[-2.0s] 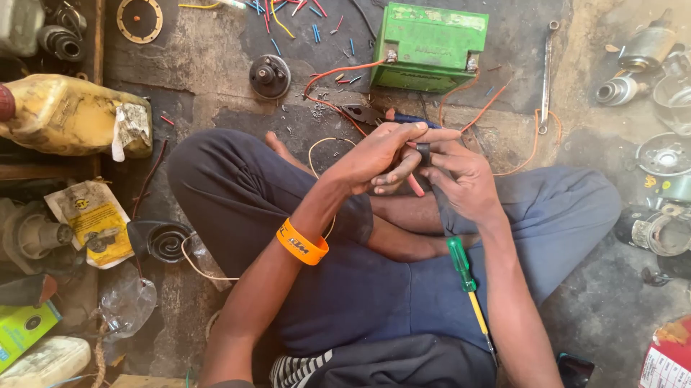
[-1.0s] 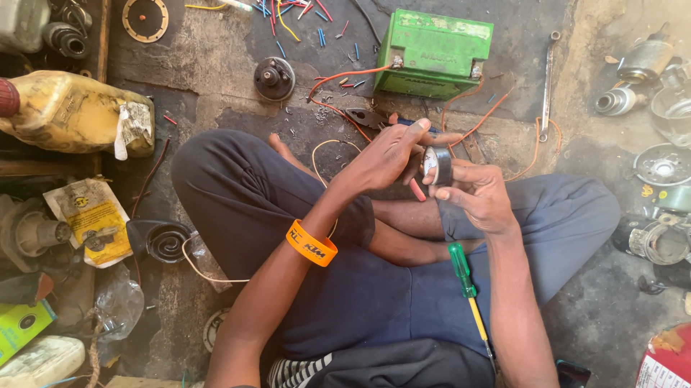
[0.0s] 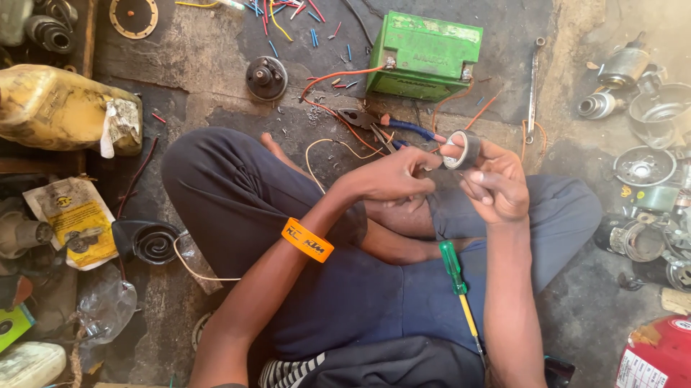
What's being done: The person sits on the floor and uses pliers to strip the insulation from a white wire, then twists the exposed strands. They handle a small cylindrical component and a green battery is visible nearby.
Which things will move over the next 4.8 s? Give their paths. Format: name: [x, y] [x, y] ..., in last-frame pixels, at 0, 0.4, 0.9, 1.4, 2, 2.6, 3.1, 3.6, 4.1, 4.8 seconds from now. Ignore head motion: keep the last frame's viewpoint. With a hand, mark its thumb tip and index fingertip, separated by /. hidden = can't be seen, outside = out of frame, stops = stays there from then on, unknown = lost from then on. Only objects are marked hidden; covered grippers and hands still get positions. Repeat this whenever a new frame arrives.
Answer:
black electrical tape roll: [461, 150] [459, 153] [447, 146] [430, 151] [436, 158] [452, 160] [461, 155] [458, 151] [433, 151] [435, 152]
left hand: [431, 189]/[436, 188] [426, 197]/[468, 187] [407, 193]/[462, 172] [403, 164]/[456, 135] [418, 158]/[456, 126] [430, 176]/[453, 166] [442, 185]/[431, 189] [442, 199]/[473, 187] [429, 169]/[460, 143] [423, 161]/[458, 126]
right hand: [479, 176]/[459, 138] [475, 166]/[453, 148] [444, 168]/[438, 153] [434, 169]/[430, 149] [443, 179]/[437, 158] [463, 180]/[452, 155] [471, 155]/[454, 143] [467, 152]/[452, 141] [459, 165]/[445, 155] [449, 171]/[437, 155]

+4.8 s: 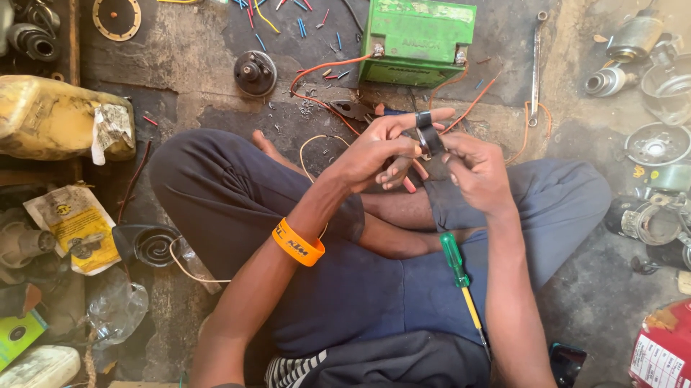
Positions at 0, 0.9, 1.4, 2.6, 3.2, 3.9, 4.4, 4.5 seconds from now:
black electrical tape roll: [430, 140] [446, 139] [445, 141] [422, 147] [427, 147] [442, 150] [451, 145] [452, 144]
left hand: [414, 151]/[450, 111] [427, 168]/[443, 150] [427, 158]/[418, 174] [420, 154]/[447, 147] [419, 145]/[448, 126] [418, 162]/[450, 124] [430, 152]/[424, 158] [433, 152]/[422, 162]
right hand: [445, 158]/[431, 143] [455, 161]/[443, 129] [454, 154]/[434, 134] [448, 154]/[432, 149] [438, 163]/[427, 147] [458, 167]/[448, 152] [460, 160]/[452, 137] [462, 163]/[453, 140]

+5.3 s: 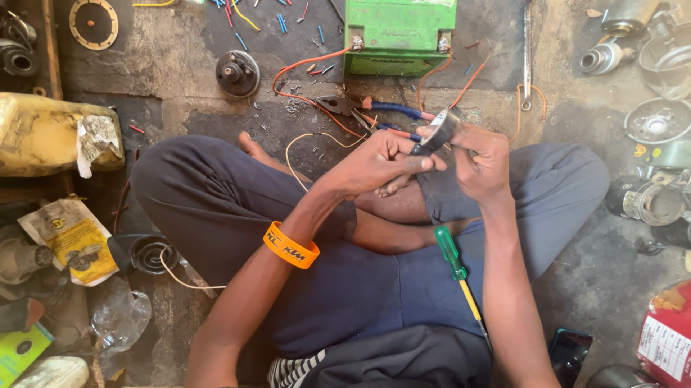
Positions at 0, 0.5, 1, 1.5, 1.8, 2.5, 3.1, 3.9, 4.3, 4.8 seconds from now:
black electrical tape roll: [439, 130] [429, 131] [413, 138] [411, 140] [415, 146] [427, 150] [431, 139] [416, 145] [415, 140] [418, 145]
left hand: [430, 166]/[444, 167] [420, 183]/[445, 162] [407, 155]/[436, 116] [404, 151]/[428, 108] [406, 158]/[434, 110] [408, 162]/[423, 135] [411, 185]/[415, 177] [401, 172]/[435, 148] [406, 164]/[438, 120] [400, 162]/[436, 114]
right hand: [453, 133]/[430, 129] [443, 143]/[429, 141] [429, 149]/[411, 136] [425, 154]/[410, 142] [433, 159]/[412, 145] [441, 162]/[425, 158] [451, 157]/[433, 131] [438, 146]/[419, 138] [429, 155]/[414, 142] [436, 164]/[420, 156]

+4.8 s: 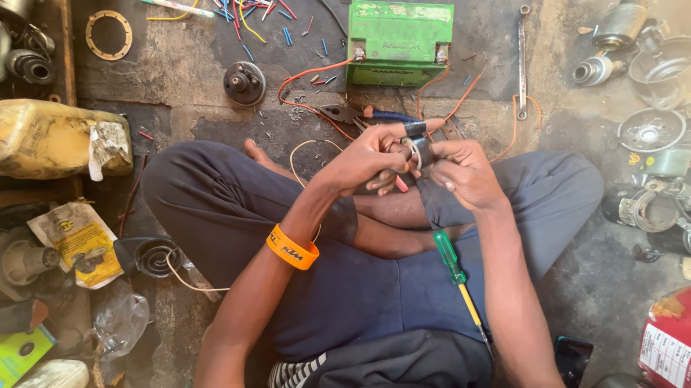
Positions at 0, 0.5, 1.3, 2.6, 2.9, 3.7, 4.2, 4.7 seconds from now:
black electrical tape roll: [418, 152] [423, 154] [434, 133] [422, 158] [425, 150] [412, 146] [421, 143] [421, 159]
left hand: [400, 167]/[434, 121] [389, 169]/[430, 130] [398, 179]/[425, 173] [406, 170]/[441, 127] [403, 164]/[432, 127] [393, 158]/[424, 142] [418, 153]/[438, 129] [419, 162]/[431, 151]
right hand: [436, 170]/[420, 163] [433, 173]/[424, 167] [448, 149]/[430, 123] [424, 171]/[414, 168] [432, 175]/[421, 164] [432, 161]/[426, 151] [438, 146]/[432, 145] [432, 156]/[421, 129]

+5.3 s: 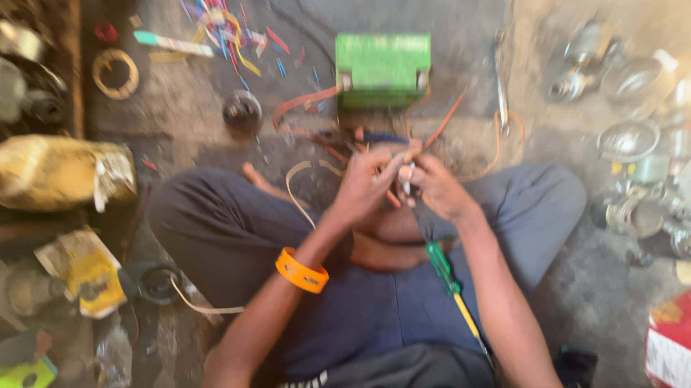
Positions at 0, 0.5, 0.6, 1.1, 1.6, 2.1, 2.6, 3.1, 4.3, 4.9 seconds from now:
black electrical tape roll: [409, 179] [398, 281] [440, 195] [528, 99] [525, 112] [520, 119] [526, 121] stops
red-handled long-nose pliers: [394, 196] [394, 196] [394, 196] [394, 196] [394, 196] [394, 196] [394, 196] [350, 172] [364, 149] [389, 133]
white wire: [302, 212] [302, 212] [302, 212] [302, 212] [302, 212] [302, 212] [309, 233] [308, 239] [314, 230] [315, 224]
left hand: [404, 158]/[414, 152] [396, 146]/[408, 153] [375, 129]/[394, 135] [364, 107]/[382, 116] [402, 139]/[405, 134] [398, 137]/[404, 140] [357, 109]/[357, 118] [367, 143]/[350, 133] [370, 133]/[374, 138] [369, 129]/[363, 130]
right hand: [406, 170]/[402, 171] [406, 266]/[406, 242] [431, 213]/[432, 188] [504, 107]/[527, 89] [513, 108]/[547, 80] [526, 100]/[557, 72] [536, 100]/[529, 80] [386, 174]/[409, 161] [397, 160]/[380, 155] [395, 154]/[389, 136]

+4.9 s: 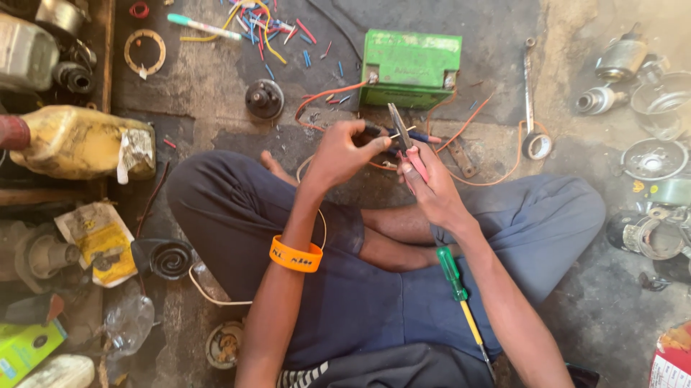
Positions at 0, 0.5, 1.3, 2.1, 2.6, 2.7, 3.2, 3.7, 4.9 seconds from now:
red-handled long-nose pliers: [407, 144] [433, 136] [415, 144] [416, 149] [412, 151] [411, 151] [412, 152] [418, 147] [408, 149]
white wire: [325, 226] [356, 250] [349, 232] [347, 227] [349, 228] [352, 228] [363, 239] stops
left hand: [382, 142]/[376, 142] [404, 175]/[407, 204] [398, 139]/[387, 148] [403, 150]/[391, 147] [401, 150]/[390, 147] [402, 150]/[389, 148] [406, 151]/[380, 157] [380, 140]/[385, 155] [393, 142]/[395, 156]
right hand: [406, 168]/[401, 150] [422, 151]/[418, 144] [411, 161]/[409, 159] [411, 161]/[409, 150] [411, 159]/[410, 153] [410, 159]/[409, 152] [416, 152]/[407, 155] [420, 164]/[415, 156] [412, 166]/[411, 142]

